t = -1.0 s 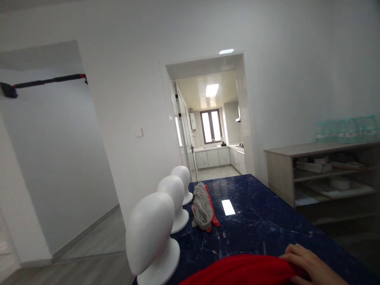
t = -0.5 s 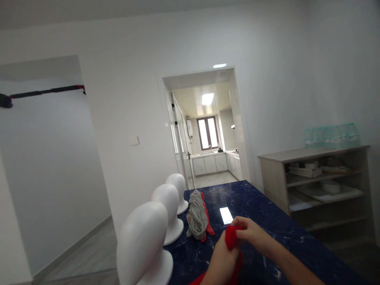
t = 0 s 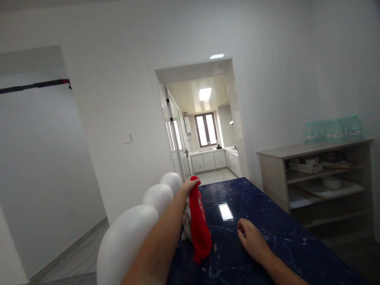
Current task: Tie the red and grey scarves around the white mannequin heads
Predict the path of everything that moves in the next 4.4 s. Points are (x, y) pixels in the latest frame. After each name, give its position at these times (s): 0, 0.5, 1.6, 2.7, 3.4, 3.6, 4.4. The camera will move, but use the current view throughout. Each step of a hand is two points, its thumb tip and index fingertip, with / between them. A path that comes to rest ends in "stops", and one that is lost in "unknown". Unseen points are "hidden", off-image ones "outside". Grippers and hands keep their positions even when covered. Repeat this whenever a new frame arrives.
red scarf: (214, 220) (206, 205) stops
right hand: (240, 232)/(238, 232) (242, 233)/(239, 232) (243, 233)/(239, 232) (218, 226)/(216, 227) (245, 221)/(242, 219) (241, 225)/(239, 214) (241, 226)/(238, 220)

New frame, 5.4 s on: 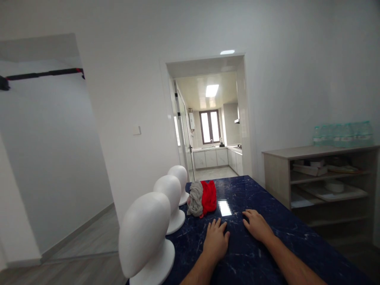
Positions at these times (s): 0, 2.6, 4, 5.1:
red scarf: (208, 196) (208, 196) (208, 196) (209, 232)
white mannequin head: (146, 237) (197, 222) (228, 198) (228, 201)
left hand: (228, 232)/(227, 223) (198, 245)/(189, 229) (229, 230)/(213, 210) (202, 276)/(200, 268)

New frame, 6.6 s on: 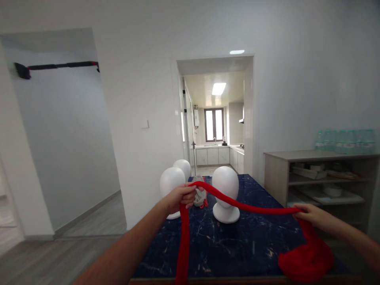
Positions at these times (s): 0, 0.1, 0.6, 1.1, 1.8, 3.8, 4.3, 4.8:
red scarf: (243, 207) (245, 203) (225, 175) (255, 197) (229, 207) (255, 159) (249, 213) (242, 215)
left hand: (198, 187)/(202, 192) (199, 179)/(207, 180) (214, 170)/(226, 165) (215, 202)/(223, 190) (225, 150)/(225, 155) (204, 158)/(203, 153) unknown
right hand: (290, 211)/(295, 215) (284, 218)/(288, 221) (233, 256)/(221, 237) (261, 169)/(261, 178) (226, 221)/(229, 232) (259, 165)/(257, 158) (241, 196)/(239, 191) (239, 214)/(236, 206)

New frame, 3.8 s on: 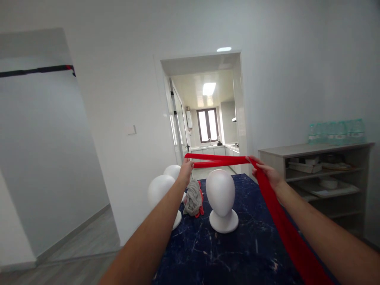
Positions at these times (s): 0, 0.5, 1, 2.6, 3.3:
red scarf: (249, 161) (248, 221) (241, 224) (226, 224) (226, 228)
right hand: (255, 166)/(252, 159) (238, 201)/(236, 195) (238, 221)/(234, 212) (234, 229)/(232, 223) (234, 245)/(225, 228)

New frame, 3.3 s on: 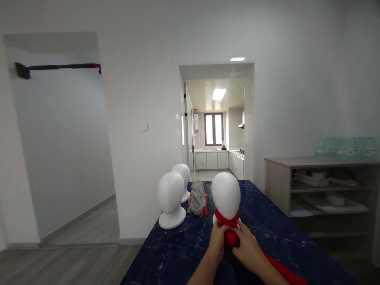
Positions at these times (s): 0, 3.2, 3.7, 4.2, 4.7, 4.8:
red scarf: (230, 230) (268, 192) (251, 184) (243, 190) (250, 192) (250, 192)
white mannequin head: (226, 199) (273, 176) (255, 171) (245, 178) stops
left hand: (230, 228)/(227, 222) (231, 239)/(227, 221) (232, 238)/(228, 222) (232, 238)/(228, 221) (230, 233)/(228, 223) (228, 231)/(226, 221)
right hand: (237, 247)/(228, 229) (265, 187)/(278, 185) (251, 181)/(259, 179) (242, 188)/(249, 184) (241, 217)/(246, 210) (238, 221)/(241, 214)

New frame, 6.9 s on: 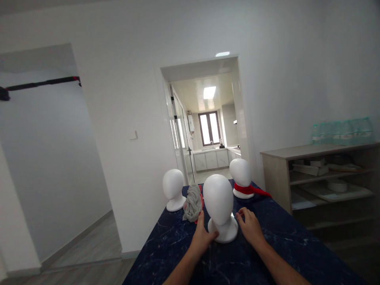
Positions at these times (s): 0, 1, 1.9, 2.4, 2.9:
white mannequin head: (220, 206) (212, 208) stops
grey scarf: (192, 203) (180, 217) (200, 228) (198, 226) (225, 215)
left hand: (216, 232)/(206, 210) (171, 195)/(175, 195) (199, 204)/(200, 214) (205, 202)/(205, 215) (185, 164)/(200, 160)
right hand: (238, 212)/(238, 214) (241, 212)/(242, 217) (213, 208)/(209, 212) (198, 270)/(190, 241) (252, 240)/(235, 221)

